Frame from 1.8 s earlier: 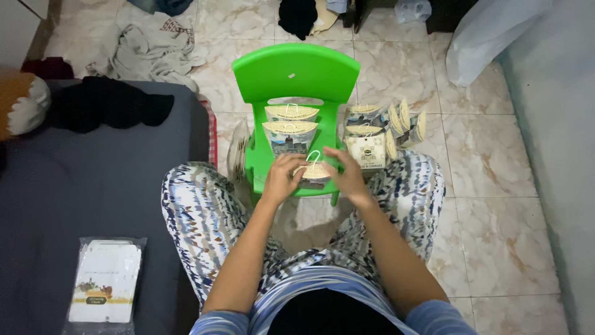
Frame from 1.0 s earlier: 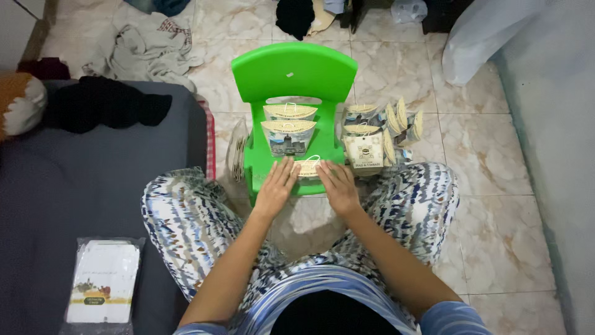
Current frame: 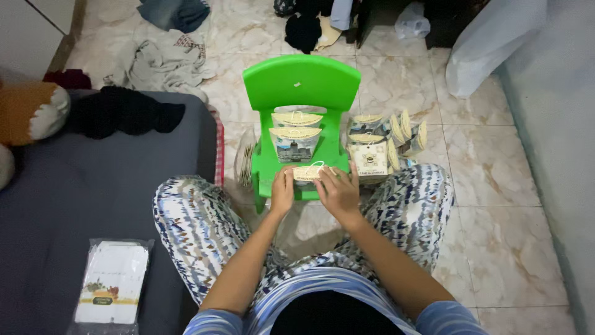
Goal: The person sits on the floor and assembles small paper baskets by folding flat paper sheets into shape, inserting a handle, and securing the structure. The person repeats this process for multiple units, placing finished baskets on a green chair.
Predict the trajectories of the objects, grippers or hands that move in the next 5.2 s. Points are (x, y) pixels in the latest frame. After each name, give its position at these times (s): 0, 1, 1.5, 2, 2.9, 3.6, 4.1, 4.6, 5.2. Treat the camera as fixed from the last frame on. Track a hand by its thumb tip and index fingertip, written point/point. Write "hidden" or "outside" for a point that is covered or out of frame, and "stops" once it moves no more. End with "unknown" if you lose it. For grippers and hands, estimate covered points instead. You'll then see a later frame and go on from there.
printed paper basket with handle: (308, 176) (315, 178) (322, 172) (339, 148) (328, 133) (328, 127) stops
left hand: (289, 170)/(294, 168) (302, 173)/(297, 166) (306, 164)/(300, 154) (316, 166)/(318, 156) (322, 160)/(317, 150) (249, 136)/(248, 136) (233, 140)/(232, 140) (234, 135)/(230, 137) (235, 137)/(233, 135)
right hand: (316, 181)/(321, 172) (319, 158)/(321, 163) (329, 185)/(333, 163) (339, 160)/(354, 148) (321, 157)/(337, 137) (310, 181)/(305, 172) (250, 158)/(245, 156) (237, 153)/(242, 153) (241, 150)/(249, 150)

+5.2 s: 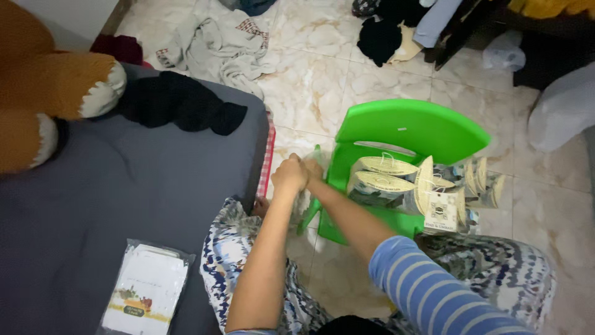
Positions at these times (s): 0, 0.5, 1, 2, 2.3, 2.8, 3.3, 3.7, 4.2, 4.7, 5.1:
printed paper basket with white flaps: hidden (322, 203) (402, 254) (395, 234) (395, 233) (390, 239) (389, 238) (392, 240) (400, 237) (407, 244) (409, 250)
left hand: (301, 166)/(297, 162) (313, 170)/(313, 151) (399, 288)/(397, 215) (407, 271)/(394, 218) (403, 263)/(400, 233) (397, 247)/(391, 230) (395, 245)/(389, 228) (395, 249)/(387, 225) (399, 262)/(384, 215) (402, 267)/(390, 216) (403, 269)/(395, 222)
right hand: (293, 170)/(300, 170) (331, 177)/(330, 179) (419, 223)/(416, 221) (401, 269)/(410, 215) (400, 260)/(402, 218) (391, 251)/(397, 231) (391, 250)/(395, 230) (396, 258)/(408, 227) (385, 275)/(413, 253) (410, 268)/(407, 253) (413, 268)/(435, 252)

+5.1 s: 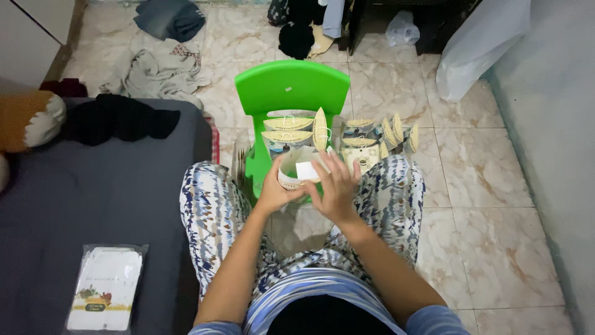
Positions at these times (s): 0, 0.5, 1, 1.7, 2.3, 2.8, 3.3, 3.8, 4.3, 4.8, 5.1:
left hand: (307, 190)/(294, 154) (303, 192)/(292, 155) (304, 188)/(290, 153) (306, 184)/(290, 155) (296, 183)/(289, 167) (292, 170)/(284, 166) (293, 167)/(289, 155) (300, 172)/(290, 154) (306, 174)/(283, 155) (316, 192)/(301, 162) (311, 193)/(301, 163)
right hand: (305, 179)/(313, 158) (299, 187)/(302, 169) (301, 185)/(300, 169) (307, 179)/(310, 161) (310, 179)/(313, 174) (314, 170)/(317, 169) (310, 170)/(320, 149) (308, 169)/(318, 148) (310, 171)/(319, 157) (300, 184)/(316, 156) (300, 189)/(316, 157)

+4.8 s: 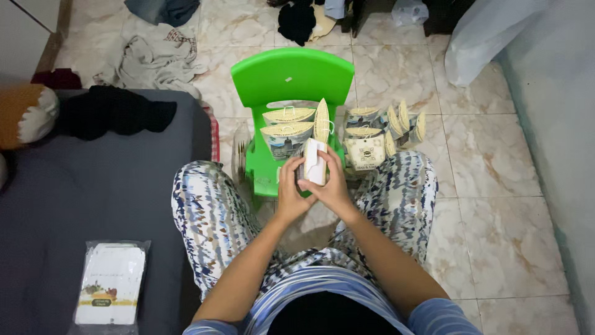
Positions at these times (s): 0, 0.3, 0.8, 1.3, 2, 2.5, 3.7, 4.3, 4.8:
printed paper basket with white flaps: (313, 163) (314, 164) (307, 174) (307, 169) (309, 172) (311, 170) (305, 168) (305, 164) (308, 168)
left hand: (318, 189)/(302, 160) (313, 192)/(302, 160) (294, 174)/(298, 150) (307, 173)/(293, 162) (307, 174)/(295, 163) (310, 186)/(299, 158) (302, 186)/(301, 161) (303, 177)/(291, 154) (306, 183)/(295, 157)
right hand: (301, 182)/(318, 152) (302, 186)/(318, 154) (308, 191)/(310, 174) (312, 174)/(322, 172) (314, 168)/(324, 167) (317, 166)/(329, 168) (315, 170)/(320, 169) (315, 170)/(319, 160) (314, 170)/(329, 147)

